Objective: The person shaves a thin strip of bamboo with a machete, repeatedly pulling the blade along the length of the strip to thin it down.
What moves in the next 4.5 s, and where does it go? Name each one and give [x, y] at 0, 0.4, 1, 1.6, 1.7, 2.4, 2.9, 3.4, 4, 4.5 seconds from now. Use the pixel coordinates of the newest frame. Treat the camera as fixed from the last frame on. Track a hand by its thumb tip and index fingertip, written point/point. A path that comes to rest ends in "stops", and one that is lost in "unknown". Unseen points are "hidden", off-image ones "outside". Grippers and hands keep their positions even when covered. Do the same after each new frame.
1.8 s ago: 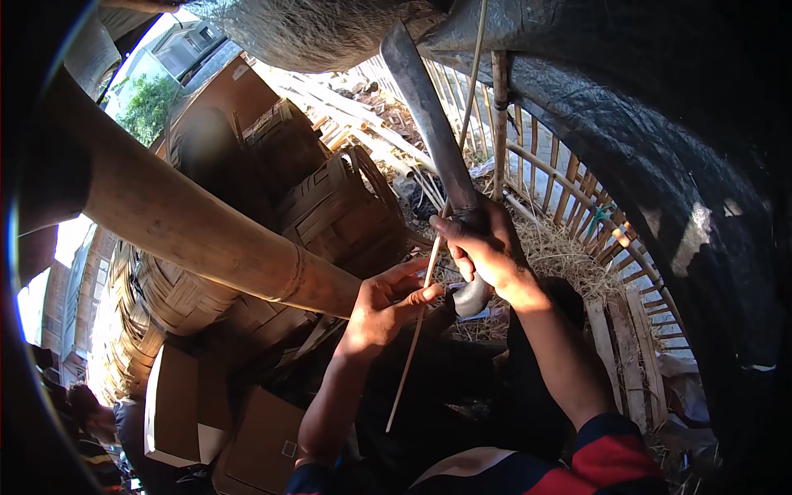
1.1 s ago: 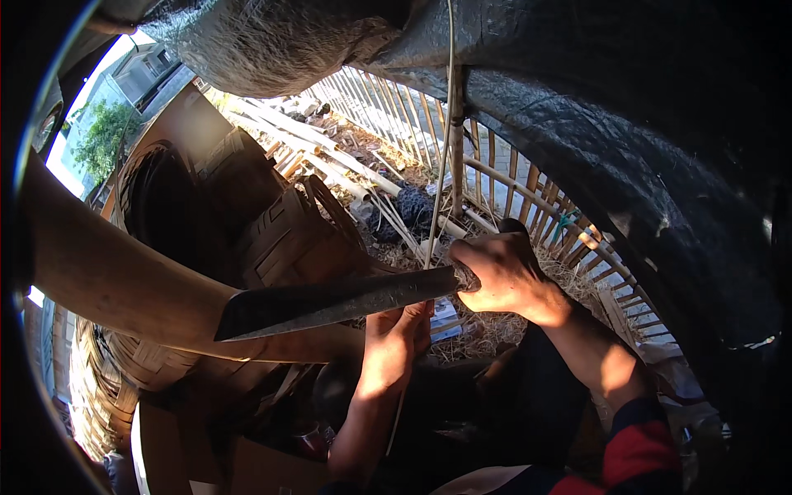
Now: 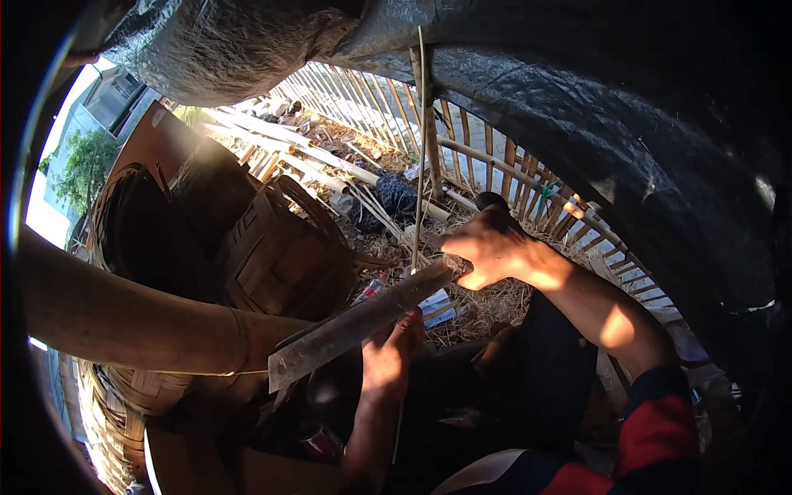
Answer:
machete with dark handle: [394, 302] [419, 216] [409, 284] [433, 212] [422, 236] [422, 279] [441, 224] [410, 265] [441, 209] [441, 223]
thin bamboo strip: [416, 241] [409, 253] [417, 252] [416, 266] [419, 265] [425, 259] [413, 271] [433, 263] [436, 267] [422, 294]
left hand: [414, 305]/[415, 309] [405, 306]/[409, 311] [416, 307]/[420, 315] [415, 314]/[416, 313] [418, 310]/[419, 312] [424, 308]/[428, 314] [412, 315]/[414, 318] [427, 319]/[428, 322] [424, 330]/[425, 328] [413, 374]/[413, 372]
right hand: [464, 271]/[458, 251] [486, 218]/[492, 209] [477, 260]/[474, 243] [498, 224]/[502, 213] [491, 240]/[496, 228] [491, 246]/[490, 234] [505, 220]/[512, 214] [479, 237]/[478, 223] [504, 211]/[511, 196] [506, 216]/[512, 200]

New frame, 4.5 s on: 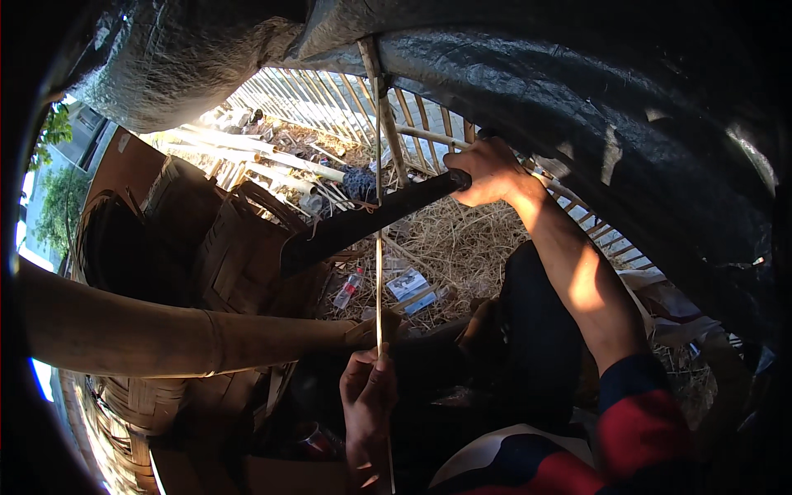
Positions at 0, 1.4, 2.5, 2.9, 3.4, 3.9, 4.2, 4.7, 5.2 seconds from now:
machete with dark handle: [394, 208] [407, 119] [358, 126] [336, 294] [349, 310] [351, 309] [353, 304] [367, 263] [371, 243]
thin bamboo strip: [379, 278] [432, 257] [389, 203] [375, 210] [377, 218] [372, 226] [370, 232] [370, 231] [379, 239]
left hand: [381, 358]/[381, 356] [425, 355]/[421, 361] [396, 288]/[405, 270] [380, 285]/[396, 290] [384, 298]/[395, 310] [380, 298]/[393, 312] [376, 295]/[391, 310] [373, 296]/[386, 300] [378, 297]/[390, 296]
right hand: [457, 192]/[462, 176] [451, 201]/[442, 192] [405, 219]/[412, 214] [416, 274]/[412, 256] [418, 277]/[407, 258] [416, 276]/[404, 256] [418, 274]/[405, 250] [437, 245]/[438, 228] [443, 224]/[448, 212]

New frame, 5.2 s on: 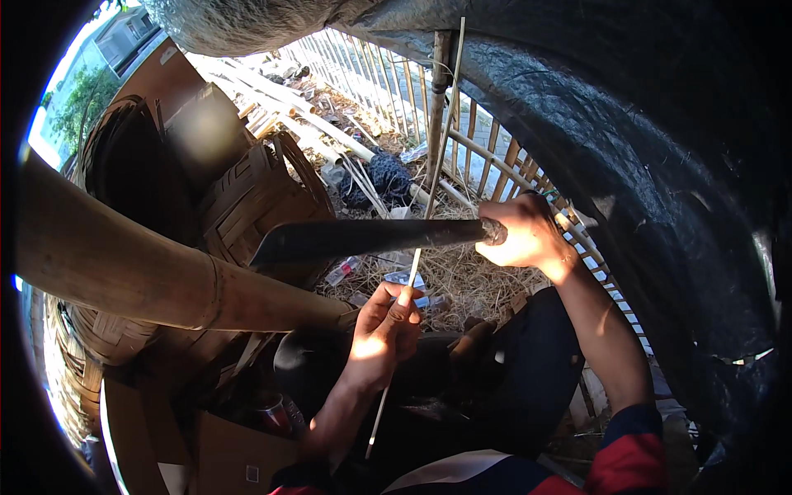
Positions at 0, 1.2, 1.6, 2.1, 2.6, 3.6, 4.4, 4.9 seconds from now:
machete with dark handle: [408, 234] [404, 292] [423, 226] [387, 295] [413, 243] [432, 206] [425, 213] [434, 217]
thin bamboo strip: [423, 233] [415, 242] [407, 250] [418, 246] [431, 249] [432, 251] [438, 279] [437, 294]
left hand: [405, 292]/[415, 294] [393, 292]/[403, 320] [391, 294]/[408, 297] [402, 295]/[413, 313] [414, 299]/[427, 303] [407, 331]/[416, 334] [413, 366]/[419, 372] [412, 384]/[415, 392]
right hand: [486, 237]/[495, 228] [479, 271]/[472, 245] [496, 236]/[502, 218] [468, 278]/[467, 254] [491, 252]/[492, 229] [496, 228]/[504, 213] [492, 237]/[491, 216] [502, 226]/[506, 211]

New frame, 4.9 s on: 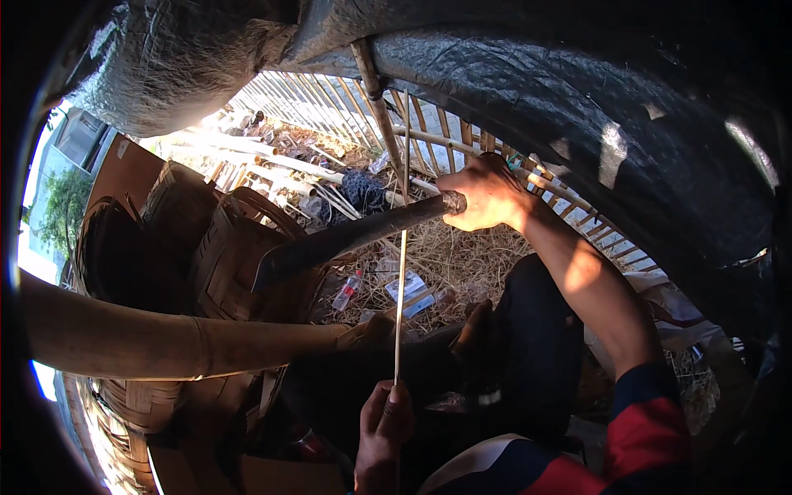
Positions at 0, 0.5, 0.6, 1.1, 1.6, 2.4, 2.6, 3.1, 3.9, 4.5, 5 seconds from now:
machete with dark handle: [381, 225] [416, 171] [433, 153] [423, 126] [374, 219] [378, 313] [375, 300] [391, 194] [379, 252] [391, 212] [413, 179]
thin bamboo strip: [400, 297] [389, 330] [399, 332] [371, 327] [404, 276] [391, 290] [386, 287] [406, 311] [391, 299] [396, 327] [407, 343]
left hand: [397, 388]/[405, 394] [378, 453]/[388, 453] [380, 463]/[389, 463] [380, 415]/[389, 417] [403, 365]/[414, 376] [403, 382]/[411, 395] [399, 380]/[406, 393] [411, 405]/[422, 415] [399, 390]/[411, 400] [405, 430]/[410, 437] [399, 454]/[403, 467]
right hand: [450, 212]/[450, 196] [482, 184]/[481, 158] [493, 178]/[494, 152] [481, 188]/[489, 174] [444, 221]/[443, 203] [444, 277]/[433, 252] [437, 265]/[437, 248] [458, 208]/[456, 191] [445, 238]/[447, 225] [459, 216]/[455, 190] [472, 200]/[471, 175]

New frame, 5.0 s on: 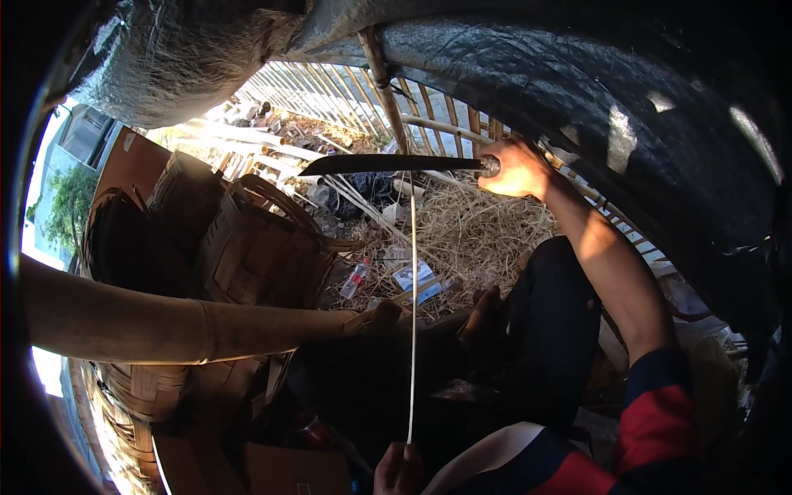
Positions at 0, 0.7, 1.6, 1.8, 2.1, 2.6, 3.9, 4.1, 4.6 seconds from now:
machete with dark handle: [421, 162] [431, 110] [371, 300] [374, 295] [375, 276] [381, 177] [382, 272] [377, 260] [375, 309]
thin bamboo strip: [415, 328] [398, 288] [384, 228] [380, 232] [376, 245] [398, 278] [395, 262] [393, 274] [392, 273]
left hand: [405, 443]/[409, 456] [400, 373]/[408, 385] [395, 297]/[412, 304] [394, 303]/[409, 313] [389, 318]/[403, 327] [401, 367]/[414, 377] [404, 356]/[414, 365] [403, 363]/[415, 371] [402, 365]/[414, 370]
right hand: [481, 183]/[480, 159] [482, 176]/[489, 165] [441, 258]/[433, 236] [444, 254]/[434, 232] [443, 240]/[440, 221] [458, 194]/[460, 181] [451, 246]/[451, 229] [454, 234]/[458, 220] [444, 265]/[440, 242]

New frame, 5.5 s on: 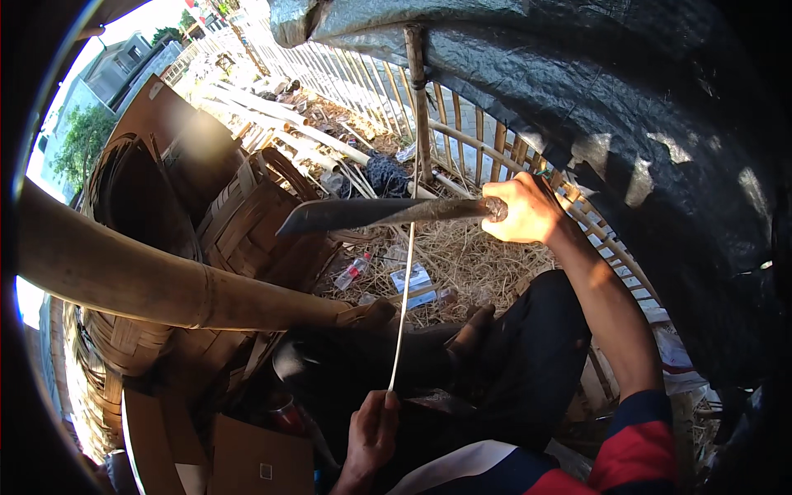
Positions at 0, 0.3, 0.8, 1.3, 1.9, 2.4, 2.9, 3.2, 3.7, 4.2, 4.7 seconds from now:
machete with dark handle: [418, 210] [423, 215] [406, 257] [404, 245] [411, 231] [410, 238] [422, 227] [489, 146] [379, 265] [372, 283] [400, 240]
thin bamboo strip: [405, 297] [414, 301] [417, 298] [410, 302] [420, 310] [426, 311] [431, 313] [419, 304] [411, 228] [404, 231] [404, 258]
left hand: [389, 398]/[395, 405] [397, 400]/[402, 404] [400, 390]/[403, 397] [395, 401]/[400, 407] [401, 407]/[405, 414] [409, 407]/[411, 416] [413, 413]/[416, 422] [404, 395]/[408, 399] [413, 290]/[415, 292] [407, 297]/[416, 290] [401, 326]/[406, 313]
right hand: [486, 220]/[490, 204] [494, 232]/[497, 219] [476, 246]/[476, 231] [477, 248]/[477, 228] [484, 244]/[483, 221] [483, 240]/[486, 224] [493, 231]/[490, 211] [515, 189]/[526, 178] [451, 259]/[457, 241] [444, 262]/[447, 241] [473, 236]/[474, 213]

